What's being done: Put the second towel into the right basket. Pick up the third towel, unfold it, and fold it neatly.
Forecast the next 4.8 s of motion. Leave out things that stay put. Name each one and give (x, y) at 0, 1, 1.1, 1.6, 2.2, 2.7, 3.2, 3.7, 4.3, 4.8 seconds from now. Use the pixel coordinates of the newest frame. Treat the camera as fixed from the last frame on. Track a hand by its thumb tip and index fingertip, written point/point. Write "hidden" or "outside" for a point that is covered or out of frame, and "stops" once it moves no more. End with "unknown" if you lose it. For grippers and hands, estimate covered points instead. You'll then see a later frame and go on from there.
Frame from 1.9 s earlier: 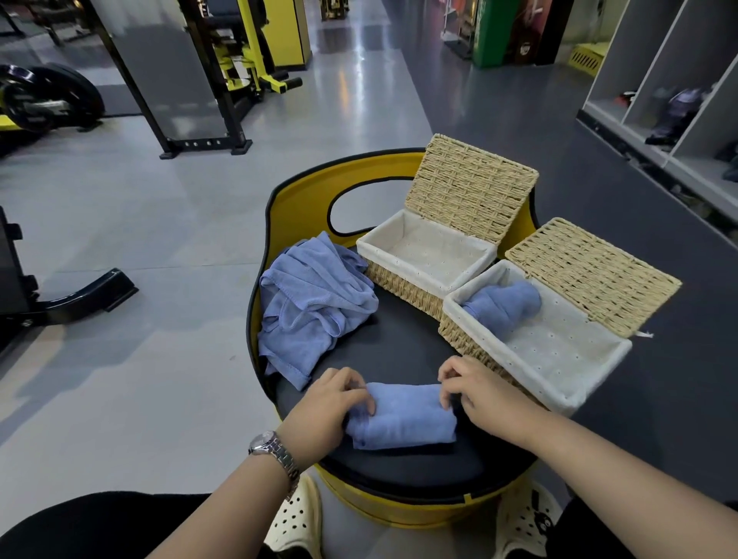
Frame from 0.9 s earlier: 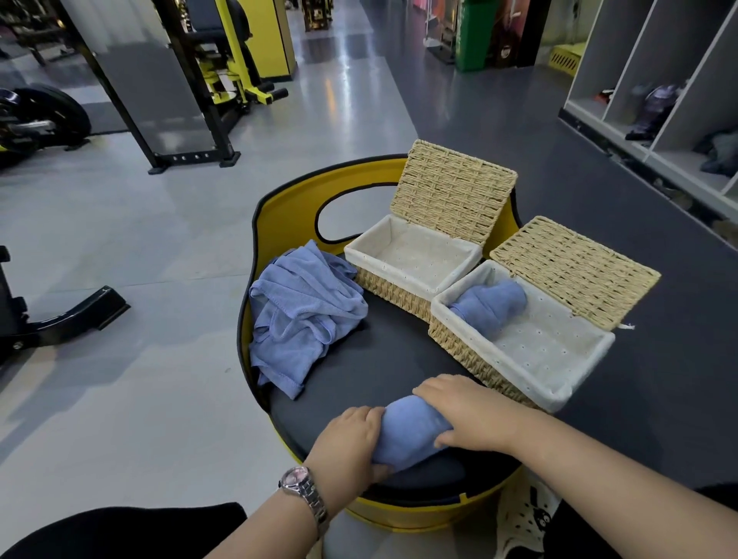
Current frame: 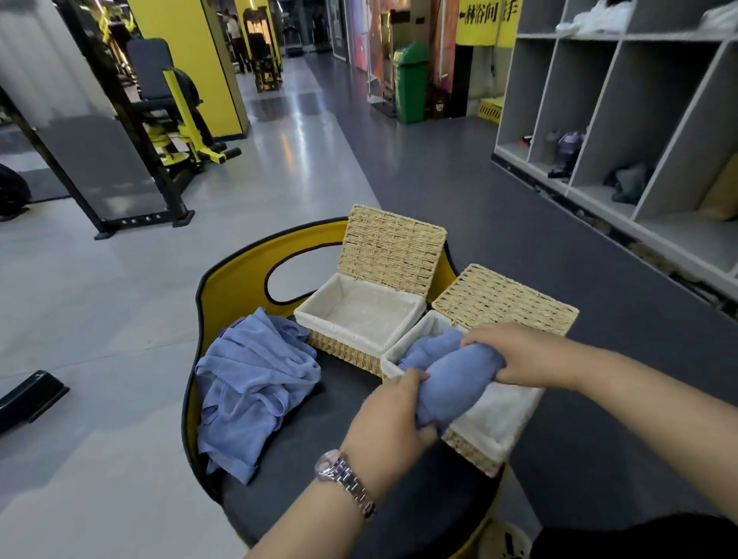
blue towel: (457, 383) (471, 384) (474, 383) (481, 377) stops
blue towel: (262, 369) (262, 369) (262, 369) (262, 369) (269, 361) (270, 362) (281, 445) (304, 416) (319, 378) (334, 415)
left hand: (444, 424)/(432, 371) (446, 388)/(440, 378) (447, 385)/(445, 380) (376, 386)/(379, 382) (250, 382)/(240, 358) (277, 368)/(263, 365) (286, 397)/(295, 406) (279, 396)/(282, 415) (218, 349)/(223, 333) (144, 350)/(161, 356)
right hand: (488, 376)/(466, 362) (492, 363)/(481, 364) (498, 368)/(483, 365) (413, 363)/(415, 377) (301, 422)/(302, 425) (322, 381)/(322, 357) (317, 413)/(314, 418) (333, 349)/(316, 356) (407, 312)/(396, 300) (441, 288)/(443, 282)

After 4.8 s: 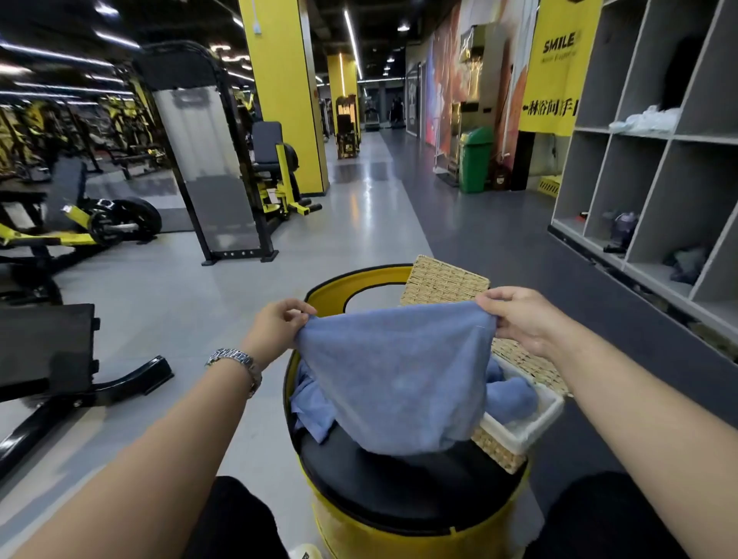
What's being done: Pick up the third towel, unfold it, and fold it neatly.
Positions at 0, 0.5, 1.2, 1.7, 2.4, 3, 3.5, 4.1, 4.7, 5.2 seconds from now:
blue towel: (400, 373) (401, 380) (394, 367) (401, 362) (395, 356) (389, 371) (400, 415) (373, 421) (374, 441) (380, 453)
left hand: (303, 316)/(314, 318) (310, 337)/(321, 317) (298, 280)/(300, 274) (316, 304)/(317, 292) (303, 311)/(301, 302) (288, 319)/(285, 328) (269, 352)/(265, 363) (304, 371)/(303, 371) (301, 426)/(303, 424) (294, 492)/(315, 484)
right hand: (474, 303)/(475, 299) (491, 305)/(485, 282) (495, 280)/(483, 275) (501, 301)/(499, 294) (469, 298)/(465, 282) (482, 307)/(482, 316) (511, 331)/(512, 330) (438, 361)/(438, 361) (455, 403)/(446, 400) (472, 467)/(456, 475)

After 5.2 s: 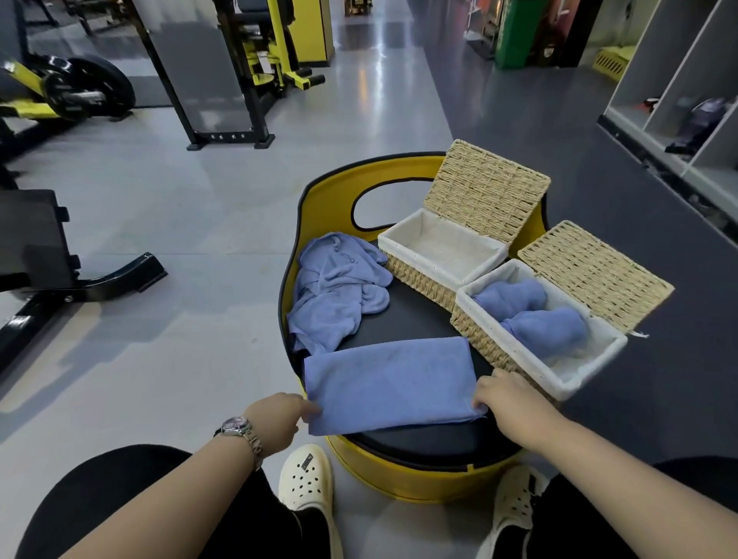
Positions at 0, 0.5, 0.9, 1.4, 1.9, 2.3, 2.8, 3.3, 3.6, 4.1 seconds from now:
blue towel: (392, 385) (387, 384) (424, 376) (437, 380) (420, 404) (411, 395) (412, 388) (416, 396) (421, 405) (426, 402)
left hand: (293, 420)/(317, 411) (326, 402)/(310, 400) (409, 375)/(403, 370) (427, 412)/(441, 400) (389, 387)/(378, 348) (390, 382)/(383, 373) (372, 380)/(383, 370) (401, 383)/(391, 395) (402, 418)/(400, 375) (402, 429)/(400, 388)
right hand: (499, 406)/(480, 413) (461, 408)/(445, 408) (396, 349)/(399, 350) (456, 359)/(441, 340) (430, 363)/(445, 333) (430, 384)/(436, 366) (463, 375)/(450, 368) (448, 381)/(453, 381) (445, 424)/(426, 371) (455, 413)/(441, 384)

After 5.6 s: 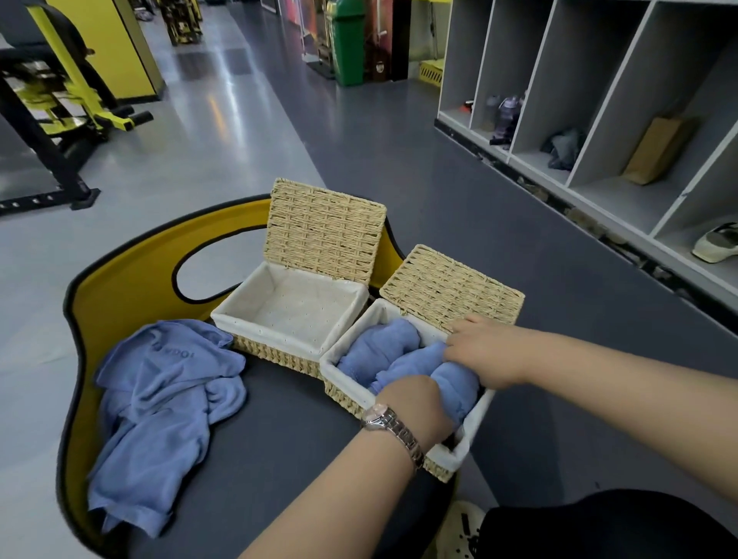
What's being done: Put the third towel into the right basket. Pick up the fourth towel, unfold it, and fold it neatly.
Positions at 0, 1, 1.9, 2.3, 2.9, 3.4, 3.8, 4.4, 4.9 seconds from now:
blue towel: (454, 388) (452, 407) (454, 397) stops
blue towel: (159, 421) (159, 421) (163, 423) (156, 424) (178, 433) (261, 432) (253, 409) (263, 431) (315, 475)
left hand: (446, 410)/(425, 398) (424, 413)/(412, 401) (122, 488)/(134, 482) (137, 471)/(138, 467) (223, 430)/(215, 430) (149, 458)/(158, 453) (132, 461)/(148, 450) outside outside
right hand: (474, 359)/(462, 361) (457, 366)/(443, 363) (212, 503)/(213, 502) (200, 507)/(203, 481) (231, 432)/(226, 423) (308, 361)/(312, 375) (317, 359)/(305, 356) (447, 257)/(448, 273) (564, 261)/(574, 281)

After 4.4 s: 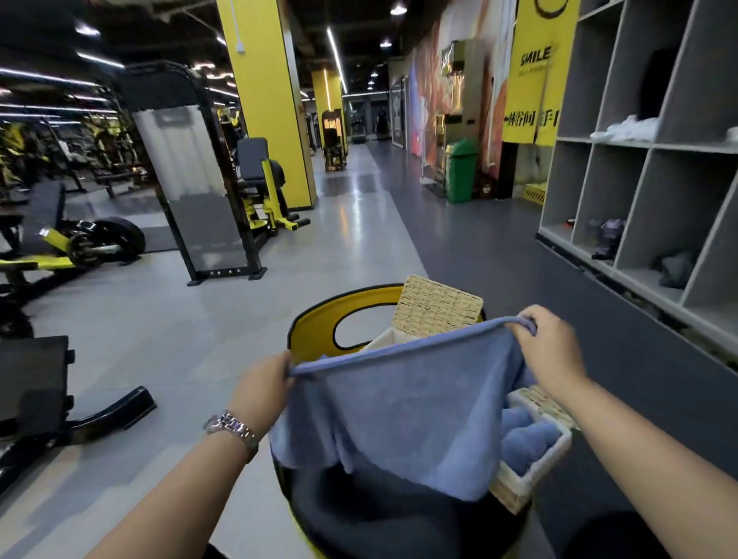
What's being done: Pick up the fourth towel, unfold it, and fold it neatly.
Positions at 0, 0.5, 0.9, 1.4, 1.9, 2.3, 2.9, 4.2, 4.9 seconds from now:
blue towel: (404, 409) (433, 446) (419, 485) (399, 502) (409, 494) (429, 474) (440, 434) (395, 406) (400, 413)
left hand: (289, 374)/(287, 378) (233, 393)/(228, 402) (347, 394)/(332, 415) (386, 398)/(377, 431) (390, 414)/(400, 403) (410, 438)/(409, 438) (399, 460)/(402, 448) (294, 357)/(295, 361) (286, 356)/(301, 367)
right hand: (517, 325)/(517, 333) (590, 337)/(596, 349) (445, 389)/(450, 389) (393, 404)/(389, 416) (399, 399)/(392, 406) (421, 363)/(418, 374) (439, 335)/(426, 335) (485, 327)/(484, 335) (491, 335)/(486, 343)

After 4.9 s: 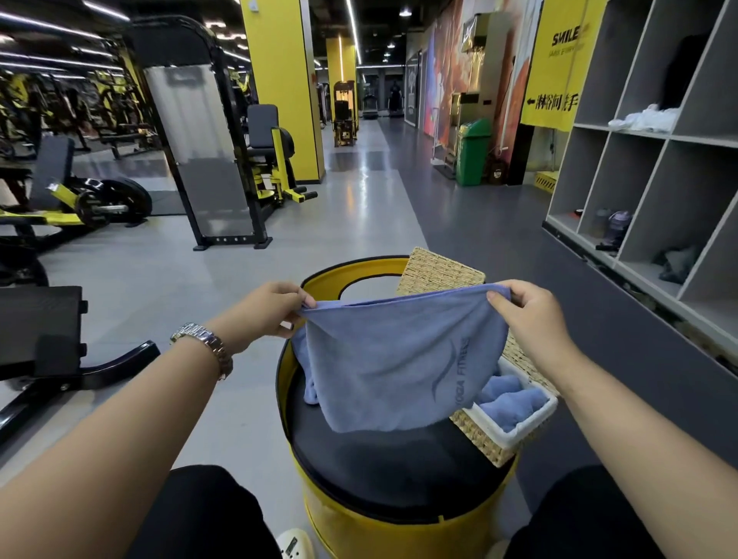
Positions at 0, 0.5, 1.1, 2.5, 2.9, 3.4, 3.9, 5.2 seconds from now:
blue towel: (401, 358) (395, 385) (424, 447) (368, 431) (367, 431) (402, 409) (404, 430) (392, 441)
left hand: (300, 302)/(314, 312) (300, 323)/(301, 328) (301, 363)/(283, 362) (276, 452)/(300, 455) (308, 445)/(295, 452) (412, 417)/(408, 409) (401, 444)/(397, 449) (367, 430)/(373, 445)
right hand: (489, 295)/(485, 302) (482, 323)/(475, 323) (515, 335)/(511, 334) (446, 455)/(430, 461) (414, 449)/(408, 452) (402, 391)/(407, 397) (413, 421)/(408, 397) (416, 427)/(407, 433)

